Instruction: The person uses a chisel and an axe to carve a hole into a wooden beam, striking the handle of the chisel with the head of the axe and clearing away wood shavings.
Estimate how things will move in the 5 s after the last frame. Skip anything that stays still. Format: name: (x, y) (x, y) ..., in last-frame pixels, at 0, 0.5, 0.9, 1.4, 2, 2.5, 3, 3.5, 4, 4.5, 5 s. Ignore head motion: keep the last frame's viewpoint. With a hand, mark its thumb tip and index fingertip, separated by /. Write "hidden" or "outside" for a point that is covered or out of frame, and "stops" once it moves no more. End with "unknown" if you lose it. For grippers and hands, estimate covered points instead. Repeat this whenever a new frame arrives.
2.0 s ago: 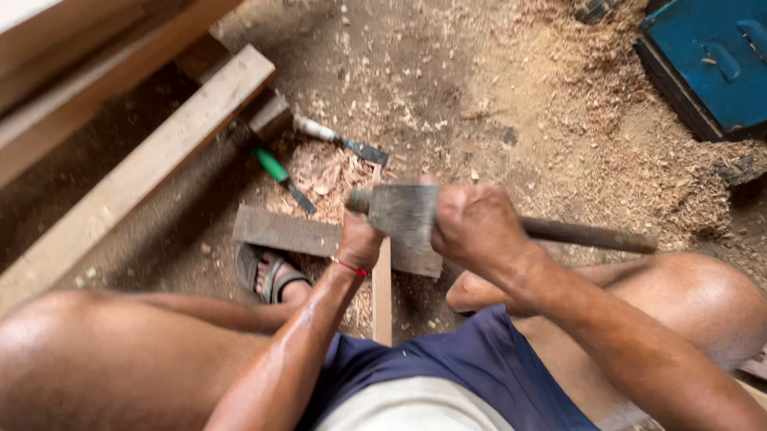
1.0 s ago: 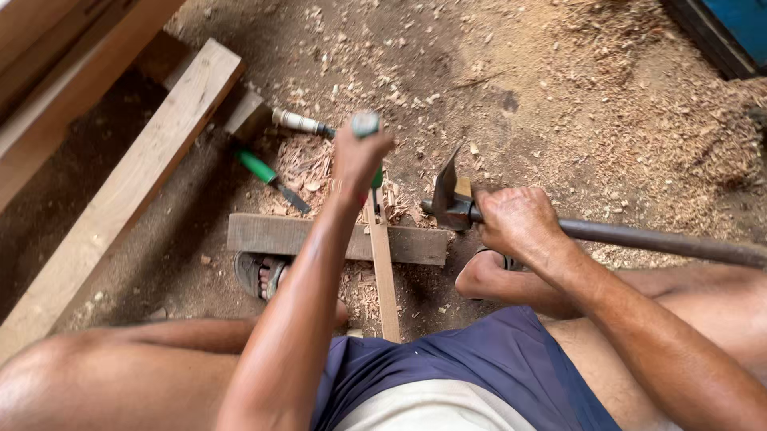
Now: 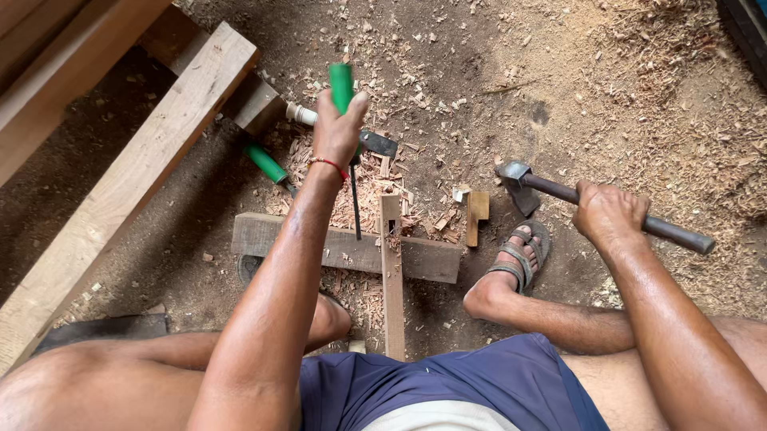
axe with steel head and dark handle: (573, 195) (571, 191) (568, 191) (575, 197) (574, 199) (578, 199) (571, 204) outside outside outside (618, 286)
long narrow chisel with green handle: (349, 144) (340, 177) (350, 182) (348, 188) stops
wide flat chisel with green handle: (279, 177) (279, 177) (279, 177) (279, 177) (279, 177) (288, 169) (326, 137) (427, 215) (411, 260) stops
left hand: (362, 96)/(344, 98) (411, 227)/(375, 199) (358, 160)/(329, 130) (395, 218)/(384, 226) (407, 218)/(391, 173) (298, 165)/(260, 159) (332, 151)/(328, 119) (437, 207)/(433, 188) (415, 250)/(418, 234) (415, 248)/(416, 238) (422, 248)/(428, 236)
right hand: (594, 203)/(581, 204) (589, 204)/(580, 196) (586, 203)/(578, 198) (589, 211)/(583, 204) (593, 216)/(588, 208) (588, 213)/(588, 210) (588, 213)/(578, 206) (763, 154)/outside outside (690, 191)/outside (525, 279)/(545, 231)

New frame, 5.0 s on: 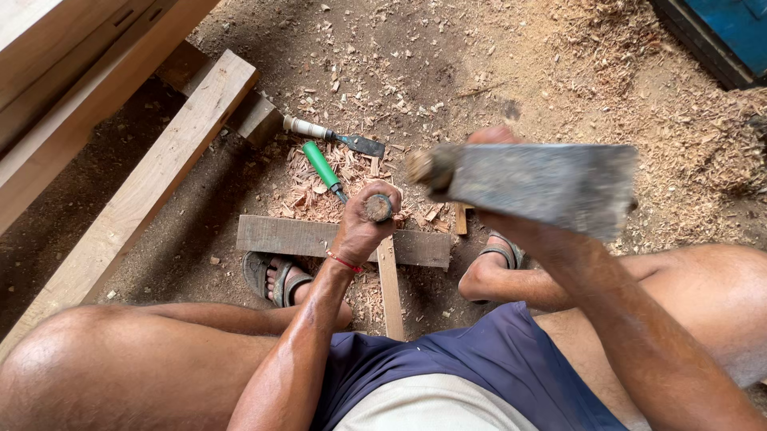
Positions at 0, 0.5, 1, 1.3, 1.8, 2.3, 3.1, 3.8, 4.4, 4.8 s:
axe with steel head and dark handle: (521, 186) (455, 218) (441, 201) (501, 186) (509, 173) (488, 188) (469, 190) (487, 165) stops
wide flat chisel with green handle: (379, 208) (374, 211) (369, 214) (357, 201) (361, 195) (375, 199) (369, 183) (366, 172) (381, 186) (389, 191)
left hand: (397, 220)/(398, 205) (410, 212)/(402, 198) (390, 213)/(390, 203) (383, 204)/(378, 193) (384, 208)/(381, 195) (395, 213)/(393, 199) (394, 199)/(391, 186) (395, 176)/(373, 157) (402, 203)/(405, 180) (406, 211)/(419, 179)
right hand: (453, 192)/(463, 151) (427, 208)/(429, 189) (437, 196)/(436, 196) (440, 201)/(444, 173) (448, 207)/(455, 188) (438, 202)/(441, 175) (454, 204)/(444, 197) (443, 203)/(449, 179) (442, 205)/(448, 182) (442, 210)/(446, 188)

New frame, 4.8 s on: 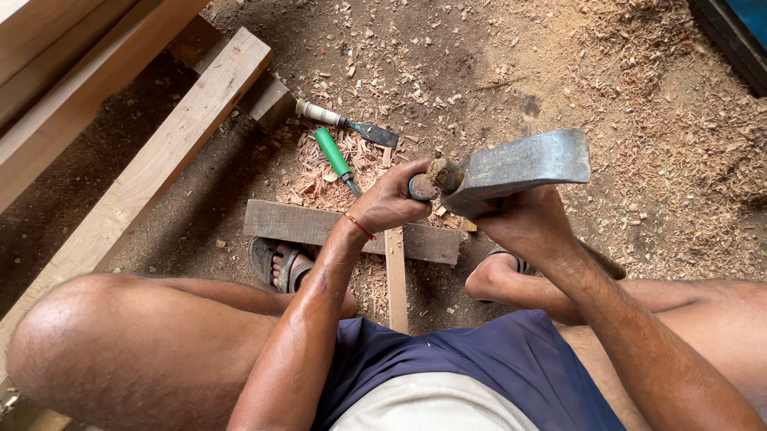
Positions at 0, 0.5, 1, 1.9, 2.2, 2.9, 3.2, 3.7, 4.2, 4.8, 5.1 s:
axe with steel head and dark handle: (515, 171) (518, 177) (483, 211) (537, 170) (504, 203) (538, 188) (609, 216) (631, 218) (623, 231) stops
wide flat chisel with green handle: (418, 188) (420, 195) (407, 200) (417, 185) (416, 200) (415, 193) (345, 123) (289, 184) (322, 196) stops
left hand: (427, 208)/(444, 174) (429, 214)/(447, 190) (428, 225)/(437, 201) (430, 205)/(437, 186) (436, 217)/(434, 199) (442, 209)/(431, 193) (373, 116)/(355, 104) (276, 167)/(246, 169) (275, 114)/(200, 58) (342, 291)/(334, 274) (346, 283)/(336, 273)
right hand: (468, 210)/(474, 188) (470, 210)/(474, 186) (455, 215)/(453, 198) (466, 204)/(481, 181) (465, 201)/(466, 193) (514, 188)/(509, 180) (556, 198)/(552, 193) (584, 201)/(576, 196) (462, 213)/(454, 215) (419, 253)/(416, 262) (419, 254)/(412, 267)

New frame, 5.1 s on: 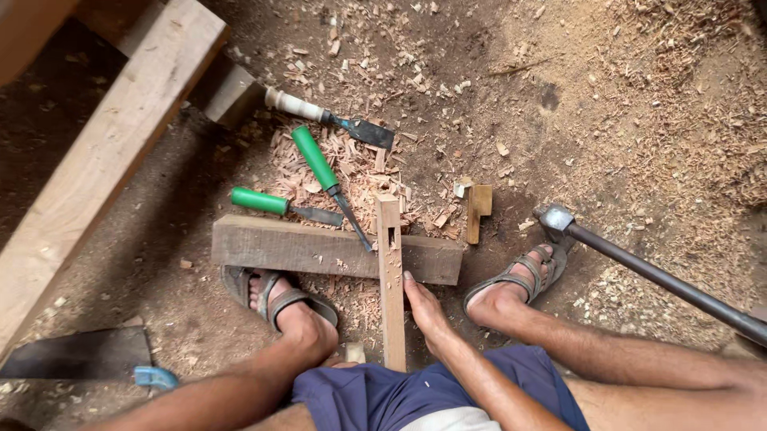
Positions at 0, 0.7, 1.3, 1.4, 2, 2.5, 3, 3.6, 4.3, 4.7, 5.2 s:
axe with steel head and dark handle: (647, 271) (647, 271) (647, 271) (647, 271) (649, 291) (700, 268) (702, 321) outside (617, 410) (605, 405) (625, 410)
long narrow chisel with green handle: (331, 186) (331, 186) (331, 186) (331, 186) (331, 186) (331, 186) (331, 186) (331, 186) (331, 186) (335, 208) (340, 198)
light wooden beam with mortise hole: (392, 283) (418, 310) (409, 310) (411, 310) (412, 286) (412, 286) (412, 286) (412, 286) (400, 293) stops
left hand: (329, 319)/(315, 301) (326, 293)/(311, 287) (335, 332)/(325, 325) (300, 337)/(296, 327) (105, 408)/(161, 370) outside/(73, 390) outside (406, 254)/(389, 207) (404, 223)/(389, 188) (357, 174)/(340, 161) (343, 171)/(323, 162)
right hand: (409, 275)/(398, 280) (408, 336)/(431, 325) (393, 331)/(425, 308) (392, 331)/(429, 297) (595, 262)/(619, 246) (645, 238)/(664, 236) unknown

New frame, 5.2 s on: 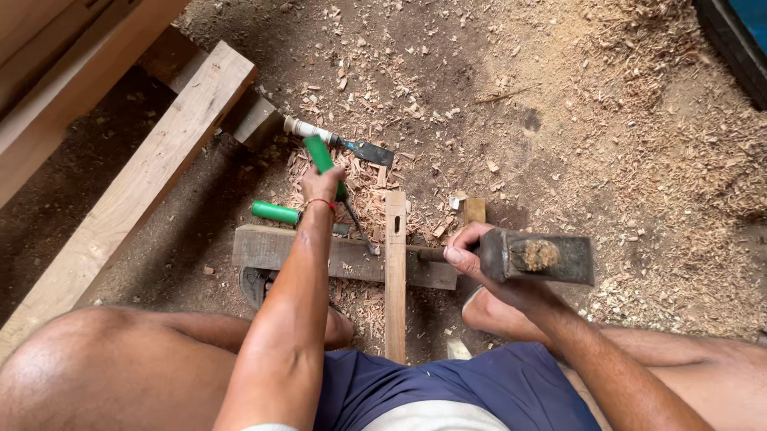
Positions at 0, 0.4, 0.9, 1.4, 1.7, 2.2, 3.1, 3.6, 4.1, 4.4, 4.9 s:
axe with steel head and dark handle: (503, 255) (523, 276) (501, 279) (499, 277) (497, 271) (496, 269) (493, 268) (587, 273) (746, 263) (539, 276) (540, 258)
long narrow chisel with green handle: (339, 192) (370, 151) (405, 210) (411, 207) (414, 209) (417, 211) (421, 219) (427, 229) (433, 241) (420, 236) (421, 239)
left hand: (343, 173)/(328, 168) (396, 164)/(387, 142) (424, 223)/(428, 202) (427, 220)/(432, 195) (432, 223)/(437, 201) (431, 225)/(441, 202) (436, 238)/(441, 218) (432, 248)/(445, 224) (441, 254)/(452, 234) (438, 254)/(442, 238) (427, 253)/(437, 237)
right hand: (448, 258)/(453, 256) (453, 263)/(457, 260) (451, 262)/(456, 261) (449, 261)/(452, 261) (451, 257)/(453, 256) (452, 255)/(453, 254) (448, 256)/(450, 253) (493, 256)/(504, 245) (632, 206)/(614, 210) (533, 230)/(537, 214) (497, 236)/(497, 229)

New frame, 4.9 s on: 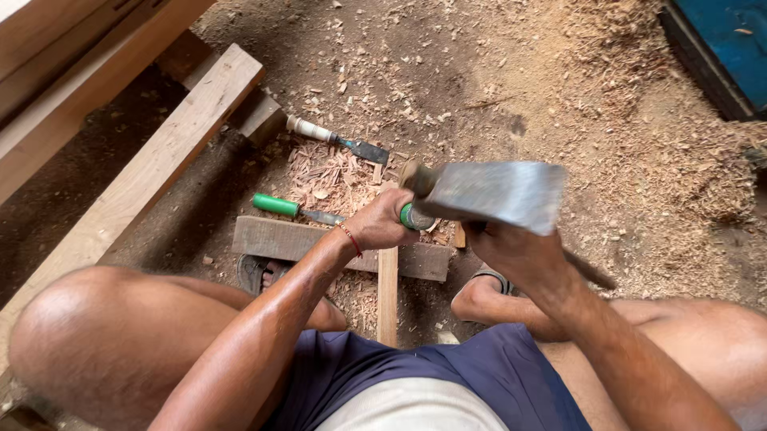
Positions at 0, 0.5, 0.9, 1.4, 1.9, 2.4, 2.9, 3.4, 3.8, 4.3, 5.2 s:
axe with steel head and dark handle: (497, 200) (502, 186) (490, 225) (498, 228) (524, 277) (469, 297) (463, 312) (449, 329) (463, 295) (469, 283) (469, 287)
long narrow chisel with green handle: (411, 217) (409, 217) (409, 220) (403, 217) (408, 203) (407, 223) (414, 248) (378, 192) (391, 180) (399, 184) (420, 194)
left hand: (419, 238)/(428, 223) (417, 239)/(432, 211) (417, 238)/(435, 205) (417, 239)/(432, 218) (441, 217)/(424, 205) (443, 230)/(420, 223) (421, 268)/(431, 249) (415, 210)/(401, 194) (427, 194)/(409, 182) (431, 198)/(417, 183) (445, 210)/(437, 193)
right hand: (479, 214)/(479, 207) (478, 217)/(479, 200) (479, 218)/(477, 199) (481, 229)/(476, 218) (452, 270)/(468, 262) (413, 296)/(425, 293) (409, 317)/(429, 313) (412, 341)/(429, 320) (413, 302)/(427, 294) (417, 288)/(430, 287) (414, 292)/(427, 288)

